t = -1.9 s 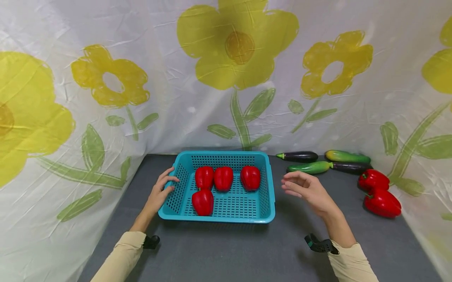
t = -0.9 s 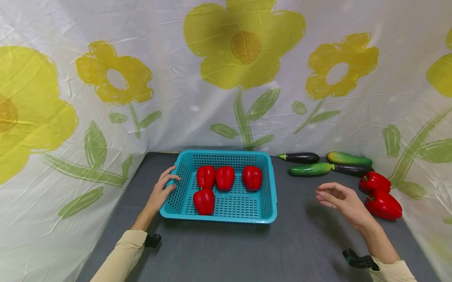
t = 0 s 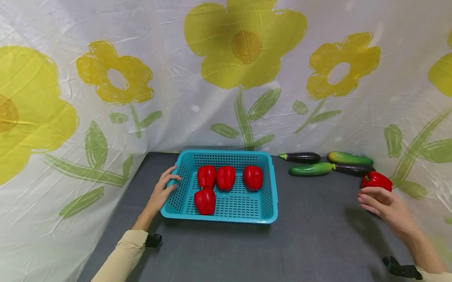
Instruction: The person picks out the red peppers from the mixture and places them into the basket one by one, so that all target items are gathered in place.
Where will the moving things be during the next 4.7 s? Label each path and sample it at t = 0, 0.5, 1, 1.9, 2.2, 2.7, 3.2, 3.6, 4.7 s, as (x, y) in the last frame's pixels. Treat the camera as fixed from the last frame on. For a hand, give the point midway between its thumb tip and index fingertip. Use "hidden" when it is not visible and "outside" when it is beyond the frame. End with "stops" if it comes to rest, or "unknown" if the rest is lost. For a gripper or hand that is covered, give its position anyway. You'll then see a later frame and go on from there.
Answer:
red bell pepper: (386, 206) (386, 206) (386, 206) (385, 205) (384, 204) (384, 203) (377, 199) (370, 196) (345, 192)
right hand: (351, 194) (381, 192) unknown

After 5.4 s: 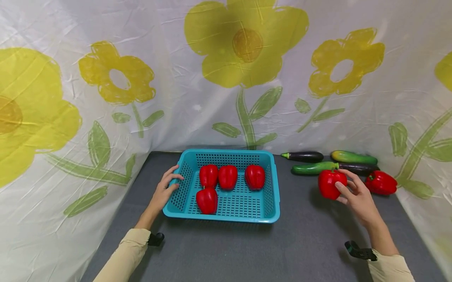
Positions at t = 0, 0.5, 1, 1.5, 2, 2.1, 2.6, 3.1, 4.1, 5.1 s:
red bell pepper: (332, 184) (325, 182) (317, 181) (306, 177) (296, 169) (294, 168) (283, 164) (269, 170) (247, 172) (237, 183)
right hand: (327, 177) (318, 178) (310, 175) (300, 169) (290, 165) (289, 164) (277, 160) (263, 163) (242, 164) (231, 176)

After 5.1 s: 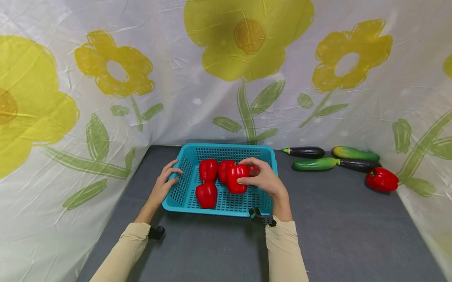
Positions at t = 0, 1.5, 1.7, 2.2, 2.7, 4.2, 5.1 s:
red bell pepper: (237, 179) (230, 191) (229, 192) (227, 194) stops
right hand: (231, 171) (223, 183) (222, 184) (222, 185) (226, 177) (250, 174) (274, 178)

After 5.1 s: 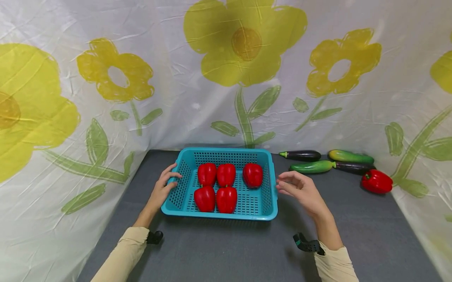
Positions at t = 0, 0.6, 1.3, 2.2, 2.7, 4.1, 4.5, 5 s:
right hand: (271, 181) (290, 187) (319, 191) (354, 187) (367, 180) (361, 175) stops

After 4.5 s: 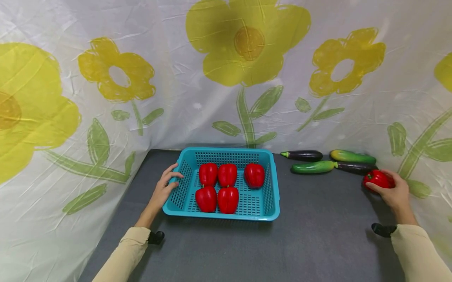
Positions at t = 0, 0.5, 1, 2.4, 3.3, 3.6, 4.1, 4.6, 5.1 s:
red bell pepper: (379, 181) (377, 181) (373, 179) (357, 175) (347, 178) (343, 178) (336, 175) (328, 175) (316, 178)
right hand: (364, 176) (363, 176) (362, 174) (348, 173) (342, 174) (338, 175) (329, 175) (322, 173) (310, 176)

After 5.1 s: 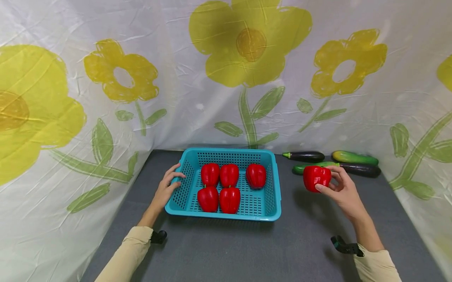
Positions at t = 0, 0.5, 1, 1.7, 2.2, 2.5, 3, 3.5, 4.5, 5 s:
red bell pepper: (317, 179) (301, 179) (284, 178) (266, 184) (259, 187) (255, 187) (255, 190) (257, 192) (257, 197) (257, 199)
right hand: (311, 177) (296, 174) (279, 173) (260, 179) (253, 182) (249, 181) (248, 184) (251, 186) (249, 191) (249, 193)

